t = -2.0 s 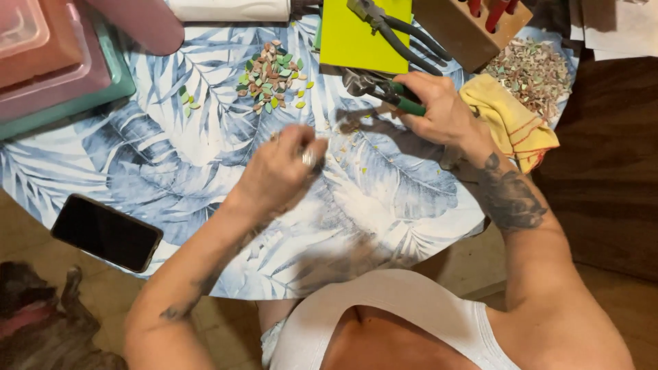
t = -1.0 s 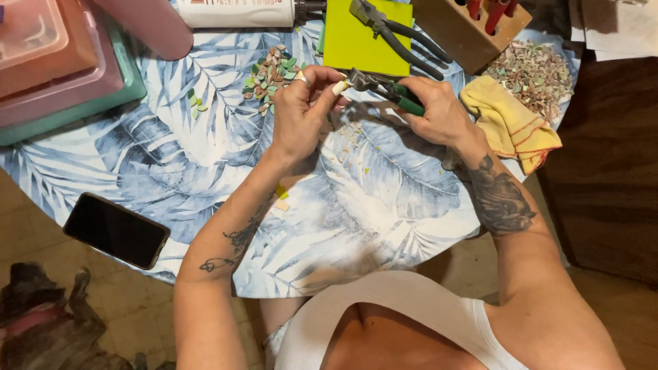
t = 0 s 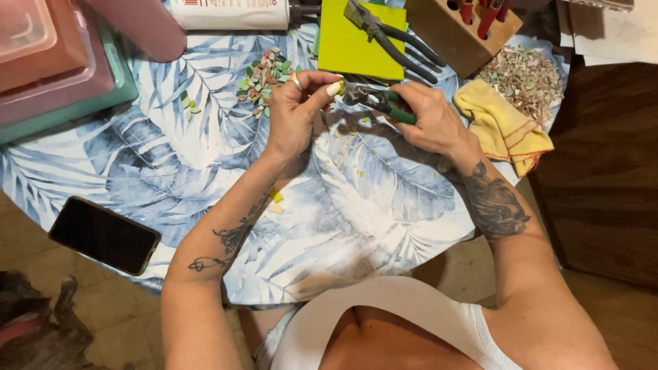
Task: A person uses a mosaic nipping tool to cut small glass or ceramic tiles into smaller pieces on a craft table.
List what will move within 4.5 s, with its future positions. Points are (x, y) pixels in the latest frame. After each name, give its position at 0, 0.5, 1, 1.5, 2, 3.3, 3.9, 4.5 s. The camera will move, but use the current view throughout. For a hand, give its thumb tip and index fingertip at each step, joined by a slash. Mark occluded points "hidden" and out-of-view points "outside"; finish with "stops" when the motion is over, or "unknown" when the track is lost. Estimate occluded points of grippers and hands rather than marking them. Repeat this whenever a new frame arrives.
small yellow-green tile piece: (340, 87) (342, 90) (343, 93) (340, 96) (340, 94) (338, 96) (338, 103) (339, 107)
left hand: (334, 87)/(337, 81) (338, 89)/(339, 80) (337, 87)/(338, 81) (333, 96)/(335, 100) (333, 94)/(335, 103) (333, 97)/(334, 110) (334, 101)/(332, 109) (334, 104)/(334, 112)
right hand: (393, 116)/(389, 95) (395, 120)/(391, 92) (395, 112)/(392, 98) (393, 114)/(393, 100) (394, 116)/(391, 100) (393, 112)/(396, 106) (390, 121)/(386, 98) (392, 115)/(393, 107)

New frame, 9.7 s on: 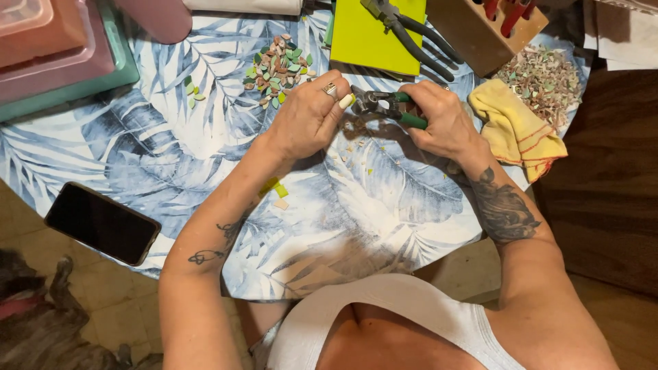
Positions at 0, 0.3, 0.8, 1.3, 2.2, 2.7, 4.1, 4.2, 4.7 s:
left hand: (348, 99)/(343, 108) (346, 99)/(343, 108) (345, 97)/(344, 110) (347, 103)/(346, 113) (338, 97)/(330, 103) (341, 106)/(334, 109) (342, 106)/(341, 108) stops
right hand: (403, 117)/(398, 95) (401, 119)/(397, 96) (399, 112)/(399, 100) (405, 113)/(407, 105) (408, 120)/(398, 105) (410, 124)/(399, 110) (397, 125)/(394, 105) (398, 122)/(395, 106) (401, 122)/(400, 109)

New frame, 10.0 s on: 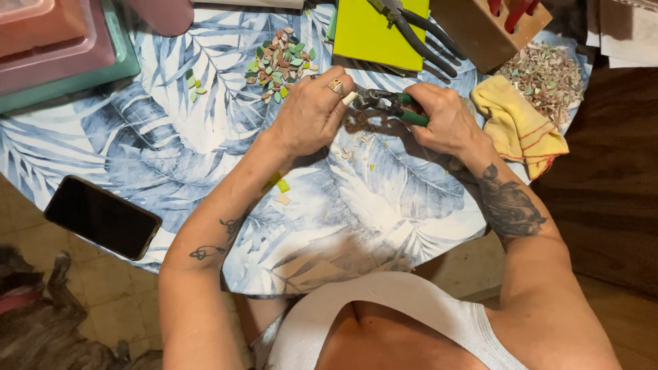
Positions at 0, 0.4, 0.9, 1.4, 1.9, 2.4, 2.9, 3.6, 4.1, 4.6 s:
green-handled mosaic nippers: (391, 103) (391, 102) (390, 103) (391, 105) (389, 104) (390, 104) (388, 104) (390, 105) (396, 86) (429, 54)
left hand: (347, 96)/(341, 101) (344, 93)/(343, 99) (345, 101)/(342, 96) (342, 105)/(342, 99) (343, 101)/(342, 97) (343, 103)/(342, 99) (341, 103)/(341, 98) (343, 106)/(341, 100) (350, 95)/(346, 104) (359, 92)/(361, 105)
right hand: (413, 112)/(410, 109) (411, 114)/(402, 98) (407, 113)/(402, 98) (411, 111)/(413, 109) (412, 117)/(401, 98) (410, 118)/(402, 98) (409, 116)/(401, 98) (413, 112)/(410, 110) (404, 103)/(405, 96) (414, 89)/(410, 97)

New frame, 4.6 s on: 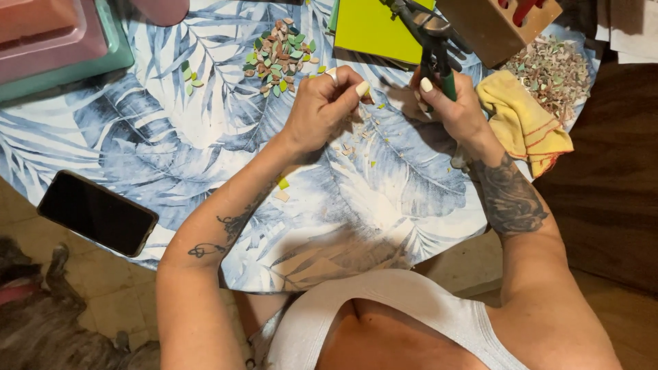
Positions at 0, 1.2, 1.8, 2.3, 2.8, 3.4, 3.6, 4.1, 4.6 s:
green-handled mosaic nippers: (436, 46) (432, 42) (430, 43) (428, 44) (425, 49) (430, 41) (430, 40) (427, 43) (411, 71)
small yellow-green tile piece: (366, 90) hidden hidden hidden hidden hidden (251, 86) stops
yellow-green square tile: (267, 177) (267, 177) (267, 177) (267, 177) (267, 177) (267, 177) (282, 163) (325, 124) (372, 81)
left hand: (364, 86)/(365, 100) (283, 77)/(286, 90) (245, 59)/(240, 56) (272, 85)/(244, 78) (314, 92)/(307, 61) (288, 105)/(278, 95) (270, 174)/(275, 148) (287, 176)/(287, 176) (361, 80)/(371, 66)
right hand: (420, 84)/(415, 91) (420, 83)/(410, 84) (418, 84)/(410, 87) (417, 86)/(408, 87) (415, 86)/(407, 89) (420, 82)/(409, 86) (422, 82)/(411, 83) (420, 83)/(410, 86) (414, 101)/(411, 77)

